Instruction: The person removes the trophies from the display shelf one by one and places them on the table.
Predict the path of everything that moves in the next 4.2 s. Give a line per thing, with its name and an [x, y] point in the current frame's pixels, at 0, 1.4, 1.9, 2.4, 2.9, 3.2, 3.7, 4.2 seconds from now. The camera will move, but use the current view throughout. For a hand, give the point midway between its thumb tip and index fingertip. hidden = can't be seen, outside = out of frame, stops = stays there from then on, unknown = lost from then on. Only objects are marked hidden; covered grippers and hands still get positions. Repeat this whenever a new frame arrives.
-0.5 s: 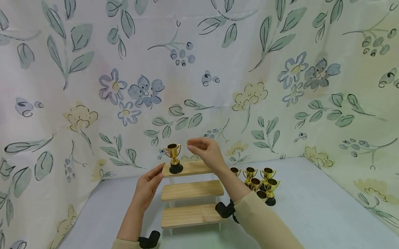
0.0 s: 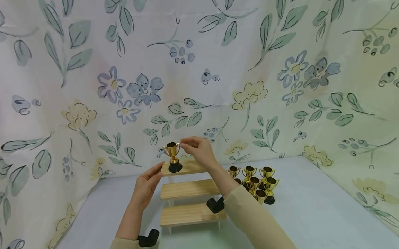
small gold trophy with black base: [173, 158] [177, 156] [184, 154] [192, 155] [204, 159] [212, 158] [223, 158] [233, 159]
right hand: [180, 143] [180, 144] [187, 142] [197, 143] [209, 147] [219, 145] [231, 146] [241, 147]

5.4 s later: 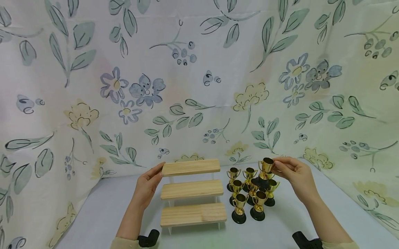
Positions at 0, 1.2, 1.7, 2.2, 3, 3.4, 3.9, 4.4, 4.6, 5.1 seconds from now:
small gold trophy with black base: [265, 174] [282, 183] [281, 190] [279, 195] [276, 203] stops
right hand: [274, 163] [292, 174] [291, 181] [290, 187] [286, 194] [286, 195] [287, 196] [288, 196] [287, 194] [287, 185]

